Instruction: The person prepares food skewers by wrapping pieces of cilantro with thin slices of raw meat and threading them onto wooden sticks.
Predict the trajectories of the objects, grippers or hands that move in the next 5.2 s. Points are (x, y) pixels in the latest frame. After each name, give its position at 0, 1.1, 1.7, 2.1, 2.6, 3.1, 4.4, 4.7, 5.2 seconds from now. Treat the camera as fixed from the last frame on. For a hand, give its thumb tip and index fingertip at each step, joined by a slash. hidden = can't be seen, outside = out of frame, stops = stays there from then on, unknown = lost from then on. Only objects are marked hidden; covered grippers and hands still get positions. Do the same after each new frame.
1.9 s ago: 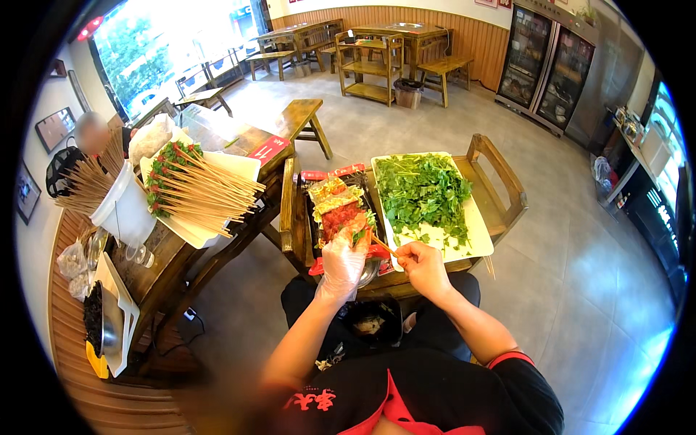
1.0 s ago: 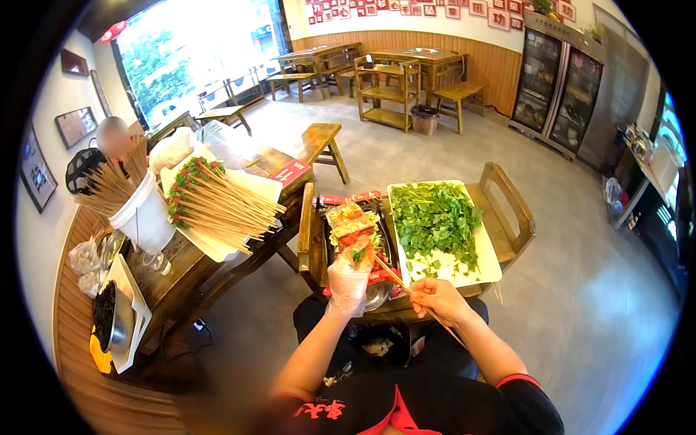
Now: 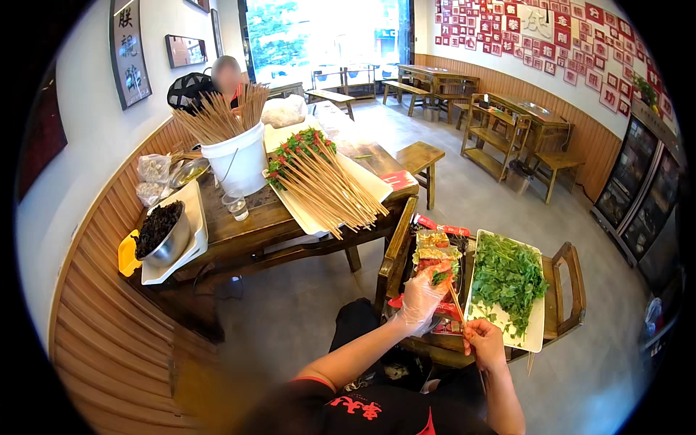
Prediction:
wooden skewer pair with meat and cilantro roll: (461, 318) (436, 293) (357, 156) (330, 162) hidden hidden hidden hidden hidden
left hand: (447, 280)/(444, 266) (410, 249)/(407, 235) (315, 252)/(317, 243) (291, 262)/(297, 254) (289, 257)/(300, 251) (338, 248)/(349, 243) (431, 259)/(430, 253) (432, 256)/(435, 254) (429, 258)/(429, 255)
right hand: (465, 327)/(464, 329) (448, 308)/(443, 304) (368, 163)/(366, 157) (331, 172)/(330, 171) (464, 230)/(468, 216) (537, 328)/(534, 339) (535, 313)/(539, 308) (513, 309)/(517, 309) (516, 313)/(519, 315)

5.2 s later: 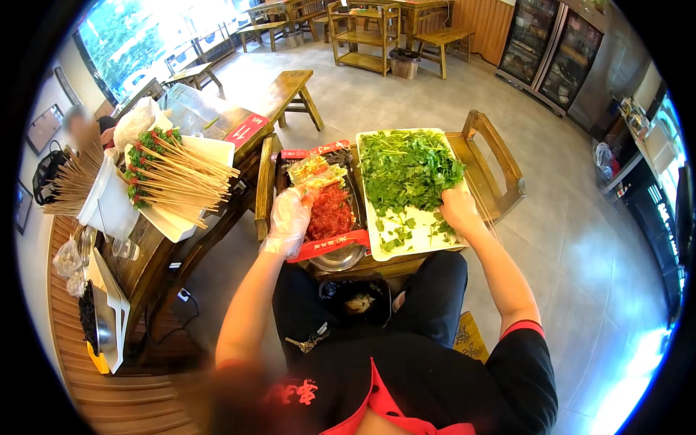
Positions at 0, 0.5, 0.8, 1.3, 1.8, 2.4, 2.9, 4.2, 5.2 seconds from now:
thin slice of raw meat: hidden hidden (320, 220) (324, 215) (322, 217) (345, 217) (378, 220) (387, 222) (388, 229)
small bunch of cilantro sprigs: hidden hidden hidden hidden hidden (438, 212) (431, 205) (421, 204) (388, 218)
left hand: (310, 194)/(310, 191) (313, 200)/(307, 200) (320, 213)/(319, 212) (328, 228)/(326, 228) (324, 217)/(324, 216) (351, 197)/(353, 191) (382, 203)/(385, 203) (392, 209)/(396, 205) (398, 224)/(398, 219)
right hand: (444, 206)/(448, 206) (439, 224)/(447, 215) (434, 225)/(442, 222) (438, 224)/(436, 222) (438, 223)/(435, 218) (438, 215)/(432, 205) (434, 209)/(429, 199) (421, 210)/(421, 196) (415, 225)/(401, 219)

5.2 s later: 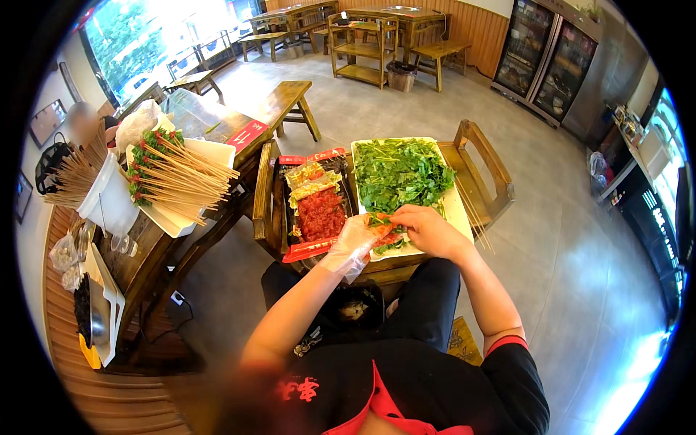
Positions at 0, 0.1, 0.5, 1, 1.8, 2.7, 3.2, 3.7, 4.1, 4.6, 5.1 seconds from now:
thin slice of raw meat: (381, 232) (382, 232) (381, 233) (381, 233) (364, 233) (369, 232) (374, 237) (376, 237) (376, 240) (378, 241) (362, 237)
small bunch of cilantro sprigs: (381, 221) (382, 222) (376, 221) (373, 223) (366, 220) (367, 220) (369, 226) (373, 225) (369, 228) (373, 227) (358, 224)
left hand: (391, 227)/(391, 223) (392, 228)/(392, 224) (391, 228)/(390, 224) (387, 226)/(387, 218) (366, 222)/(371, 213) (369, 226)/(373, 215) (386, 231)/(386, 221) (377, 233)/(380, 218) (373, 232)/(379, 219) (378, 237)/(381, 226) (362, 229)/(363, 217)
right hand: (407, 227)/(393, 221) (405, 225)/(393, 217) (384, 219)/(381, 213) (392, 225)/(382, 221) (412, 226)/(413, 224) (416, 215)/(417, 210) (387, 229)/(381, 222) (391, 227)/(387, 214) (390, 226)/(385, 218) (394, 228)/(391, 222) (458, 191)/(458, 187)

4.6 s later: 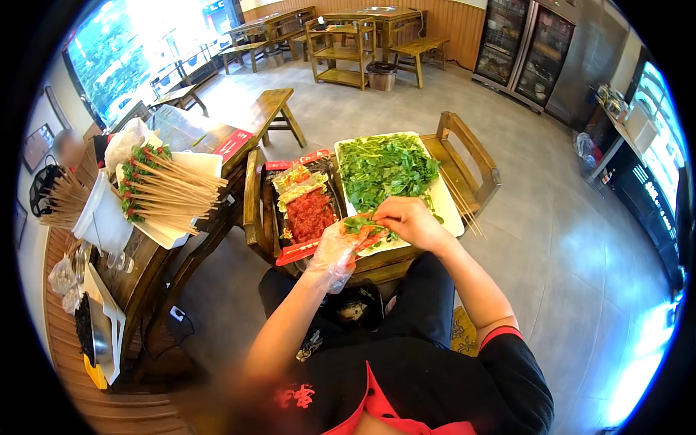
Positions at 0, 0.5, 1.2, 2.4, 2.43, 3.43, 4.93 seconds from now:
pair of wooden skewers: (459, 198) (457, 184) (454, 157) (412, 227) (412, 227) (411, 253) (402, 255)
thin slice of raw meat: (368, 236) (351, 234) (336, 224) (338, 229) (338, 230) (334, 236) (329, 226)
small bunch of cilantro sprigs: (361, 223) (346, 222) (330, 208) (328, 226) (328, 227) (324, 220) (315, 216)
left hand: (367, 232)/(369, 222) (350, 226)/(351, 214) (335, 212)/(337, 198) (340, 226)/(343, 210) (340, 227)/(343, 211) (327, 223)/(332, 210) (313, 219)/(320, 201)
right hand: (382, 222)/(378, 215) (443, 181)/(442, 177) (466, 177)/(464, 174) (387, 226)/(379, 220) (386, 228)/(379, 222) (373, 251)/(366, 245) (372, 237)/(369, 232)

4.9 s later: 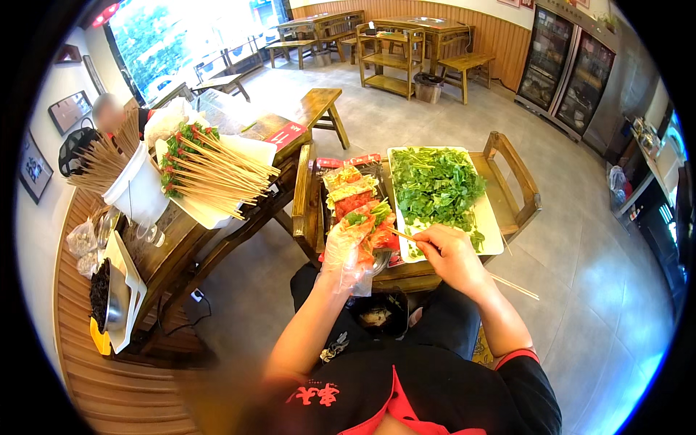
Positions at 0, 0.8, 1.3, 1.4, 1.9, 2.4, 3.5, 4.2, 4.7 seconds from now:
pair of wooden skewers: (459, 263) (460, 261) (445, 256) (443, 258) (447, 266) (456, 267) (434, 258) (417, 263) (414, 265)
thin slice of raw meat: (382, 228) (383, 226) (384, 228) (384, 227) (380, 229) (379, 231) (379, 236) (379, 234) (367, 223)
small bunch of cilantro sprigs: (369, 216) (370, 215) (375, 220) (375, 220) (373, 227) (376, 232) (374, 236) (379, 234) (367, 223)
left hand: (368, 220)/(375, 202) (370, 220)/(376, 206) (378, 227)/(381, 210) (378, 226)/(378, 209) (378, 234)/(375, 212) (372, 243)/(378, 214) (378, 235)/(375, 218) (383, 232)/(381, 214) (366, 229)/(363, 212)
right hand: (422, 244)/(420, 239) (422, 247)/(421, 240) (418, 245)/(415, 239) (419, 246)/(416, 240) (418, 247)/(414, 243) (421, 246)/(418, 244) (406, 251)/(405, 248) (402, 243)/(398, 245) (403, 254)/(400, 255)

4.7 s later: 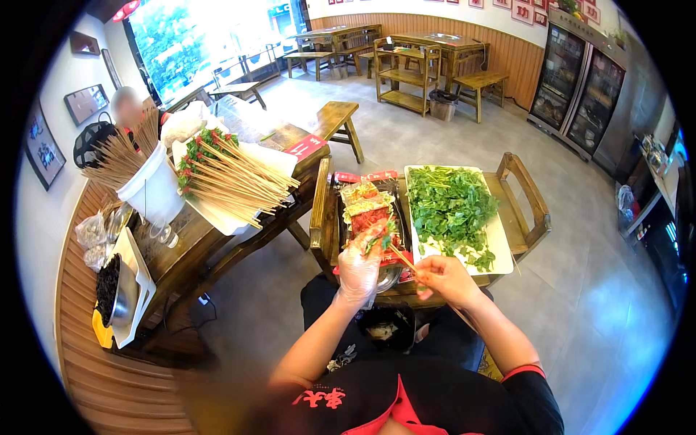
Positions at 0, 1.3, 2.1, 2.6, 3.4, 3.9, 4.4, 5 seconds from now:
pair of wooden skewers: (426, 281) (330, 205) hidden hidden hidden hidden hidden hidden
thin slice of raw meat: (383, 238) (286, 188) hidden hidden hidden hidden hidden hidden
small bunch of cilantro sprigs: (383, 238) (286, 188) hidden hidden hidden hidden hidden hidden
bundle of wooden skewers: hidden hidden (151, 134) (151, 134) (143, 144) (147, 112) (140, 110) (138, 67)
left hand: (381, 244)/(379, 227) (244, 233)/(260, 213) (194, 307)/(203, 285) (199, 317)/(202, 301) (205, 322)/(213, 303) stops
right hand: (417, 270)/(413, 271) (341, 213)/(337, 207) (172, 162)/(175, 133) (129, 171)/(144, 123) (126, 172)/(125, 142) (130, 126)/(132, 121) (120, 123)/(121, 116) (112, 47)/(117, 44)

